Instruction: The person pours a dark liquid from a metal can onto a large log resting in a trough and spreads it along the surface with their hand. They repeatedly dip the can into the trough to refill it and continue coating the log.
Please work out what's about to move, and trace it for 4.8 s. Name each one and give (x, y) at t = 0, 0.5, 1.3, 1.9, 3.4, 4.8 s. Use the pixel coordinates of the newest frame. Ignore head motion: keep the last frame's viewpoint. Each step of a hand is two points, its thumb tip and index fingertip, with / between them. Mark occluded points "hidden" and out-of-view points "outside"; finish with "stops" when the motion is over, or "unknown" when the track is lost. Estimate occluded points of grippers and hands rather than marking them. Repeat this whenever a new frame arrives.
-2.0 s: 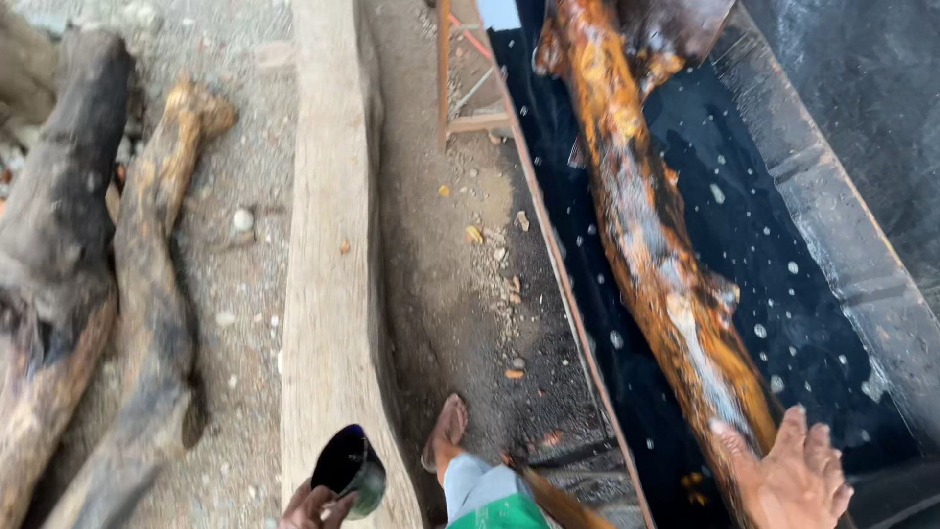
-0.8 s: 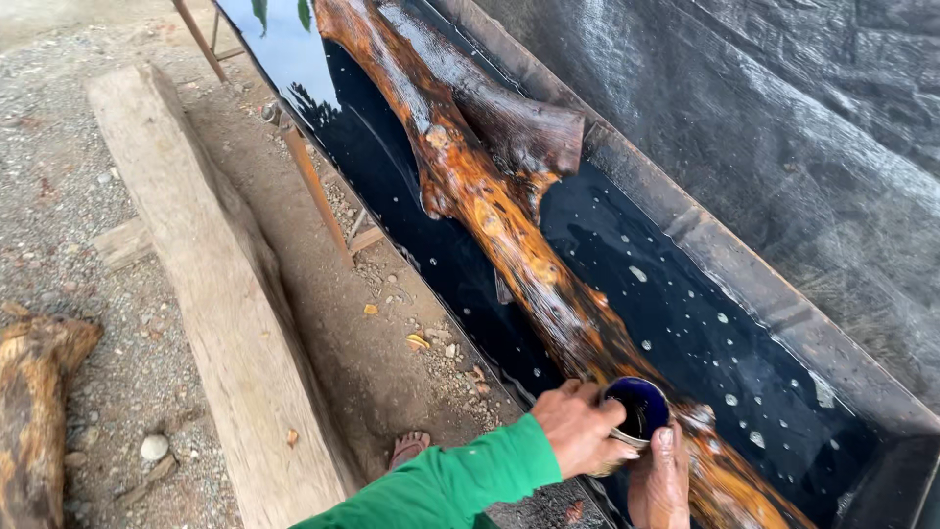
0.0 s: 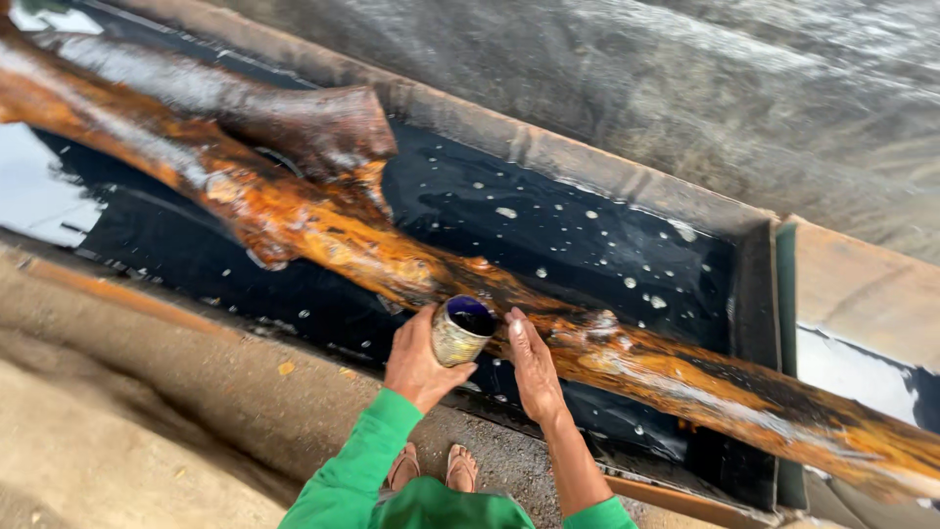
ribbed metal can with blue interior: (461, 331) (540, 339) (537, 314) (547, 233) (581, 280) (449, 275)
left hand: (473, 366)/(433, 300) (532, 379)/(517, 303) (525, 353)/(521, 275) (532, 261)/(545, 207) (550, 309)/(579, 248) (418, 282)/(455, 232)
right hand: (516, 324)/(508, 309) (609, 386)/(658, 338) (618, 392)/(653, 334) (615, 406)/(648, 339) (611, 399)/(655, 333) (553, 346)/(604, 300)

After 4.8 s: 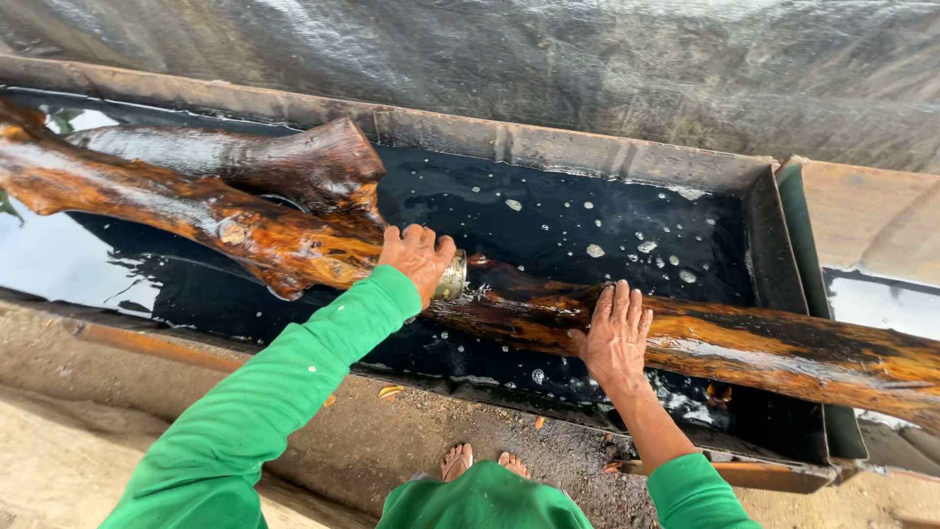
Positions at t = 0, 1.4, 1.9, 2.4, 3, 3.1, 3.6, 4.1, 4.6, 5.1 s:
ribbed metal can with blue interior: (446, 275) (479, 364) stops
left hand: (421, 287)/(447, 234) (485, 358)/(449, 310) (123, 402)/(138, 354) (274, 349)/(274, 344) (194, 350)/(220, 362) (162, 373)/(203, 372) (99, 375)/(69, 424) (9, 465)/(101, 459) outside (188, 392)/(163, 368)
right hand: (566, 329)/(607, 275) (571, 385)/(579, 356) (737, 246)/(754, 208) (441, 332)/(431, 308) (311, 430)/(316, 419) (311, 454)/(321, 441) (175, 508)/(196, 488) outside outside/(171, 510) (190, 507)/(196, 507)

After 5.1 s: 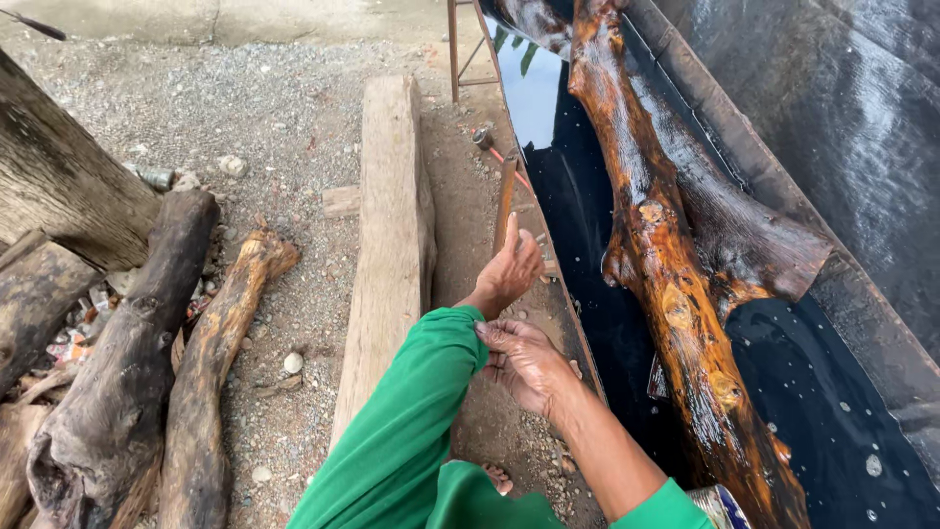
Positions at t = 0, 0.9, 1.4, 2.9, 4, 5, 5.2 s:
ribbed metal can with blue interior: (718, 510) (718, 510) (718, 510) (904, 495) outside (695, 434) (685, 433)
left hand: (538, 269)/(546, 243) (585, 196)/(544, 185) (504, 203)/(522, 221) (863, 510)/(885, 496) outside (689, 440)/(676, 413) (679, 437)/(666, 416)
right hand: (483, 326)/(481, 328) (515, 394)/(520, 376) (514, 412)/(509, 394) outside outside (701, 455)/(777, 437) (719, 434)/(763, 396)

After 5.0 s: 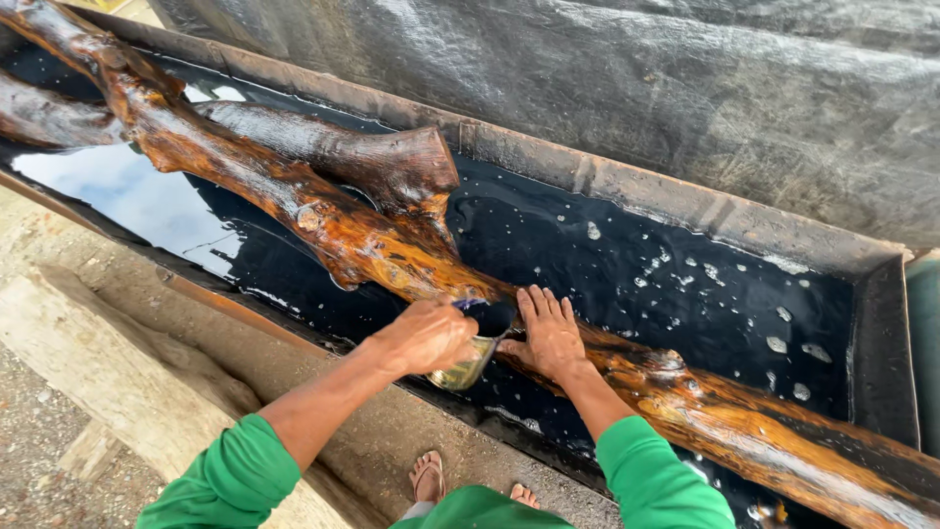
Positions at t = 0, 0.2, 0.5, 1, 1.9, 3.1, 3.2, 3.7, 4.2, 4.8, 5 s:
ribbed metal can with blue interior: (468, 347) (463, 350) (427, 333) (427, 321) (426, 304) (391, 292) (399, 297) (394, 290) (352, 273) (347, 252) (337, 209)
left hand: (473, 353)/(451, 344) (468, 357)/(450, 351) (440, 345)/(418, 341) (446, 337)/(430, 329) (454, 332)/(428, 278) (412, 331)/(390, 266) (418, 336)/(399, 270) (417, 330)/(397, 266) (381, 310)/(353, 248) (379, 289)/(353, 232) (377, 246)/(346, 187)
right hand: (497, 346)/(520, 284) (495, 319)/(489, 268) (473, 331)/(498, 275) (474, 332)/(501, 278) (486, 331)/(467, 272) (453, 323)/(478, 272) stops

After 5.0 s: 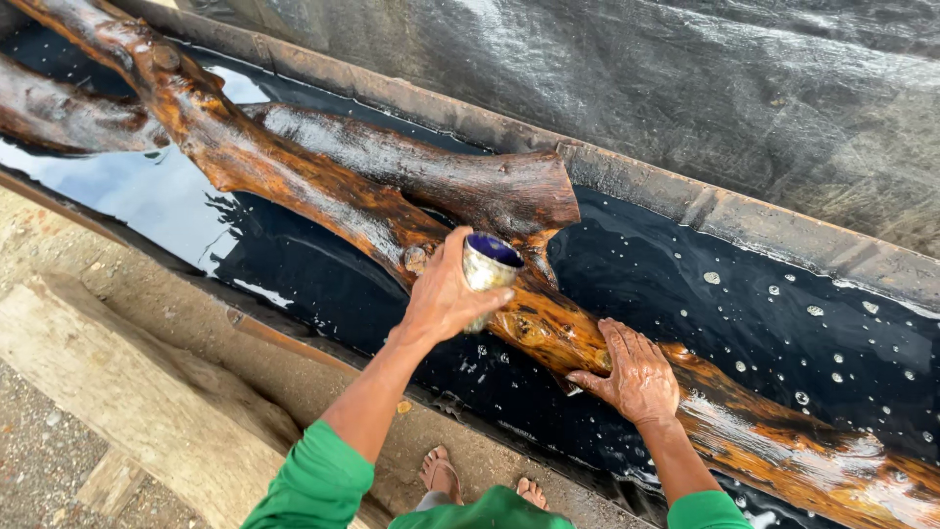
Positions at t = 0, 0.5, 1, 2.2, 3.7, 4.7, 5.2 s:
ribbed metal can with blue interior: (488, 266) (520, 191) (515, 154) (633, 294) (479, 184) (324, 100) (627, 271)
left hand: (507, 297)/(466, 226) (526, 224)/(516, 160) (523, 178)/(560, 127) (627, 324)/(645, 272) (491, 212)/(473, 156) (344, 105)/(348, 43) (614, 307)/(635, 239)

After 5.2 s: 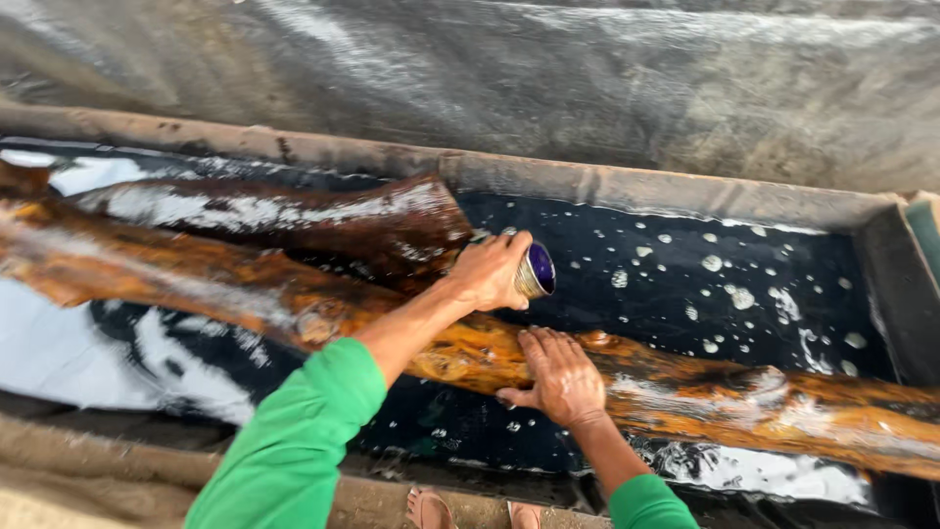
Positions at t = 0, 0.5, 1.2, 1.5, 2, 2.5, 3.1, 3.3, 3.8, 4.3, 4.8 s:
ribbed metal can with blue interior: (527, 270) (546, 292) (574, 280) (521, 248) (380, 223) (280, 193) (100, 180) (101, 172) (172, 306) (252, 376) (275, 377)
left hand: (525, 309)/(526, 237) (539, 318)/(557, 272) (580, 310)/(580, 245) (527, 280)/(505, 212) (397, 249)/(363, 195) (301, 216)/(263, 150) (132, 168)/(112, 110) (139, 175)/(125, 108) (211, 329)/(123, 291) (250, 404)/(253, 340) (266, 397)/(288, 338)
right hand: (502, 392)/(526, 331) (490, 401)/(518, 342) (500, 398)/(525, 337) (505, 393)/(529, 332) (511, 389)/(531, 324) (521, 389)/(541, 325) (525, 386)/(545, 324) (520, 383)/(541, 327) (517, 386)/(537, 330) (525, 385)/(545, 328) (497, 372)/(541, 320)

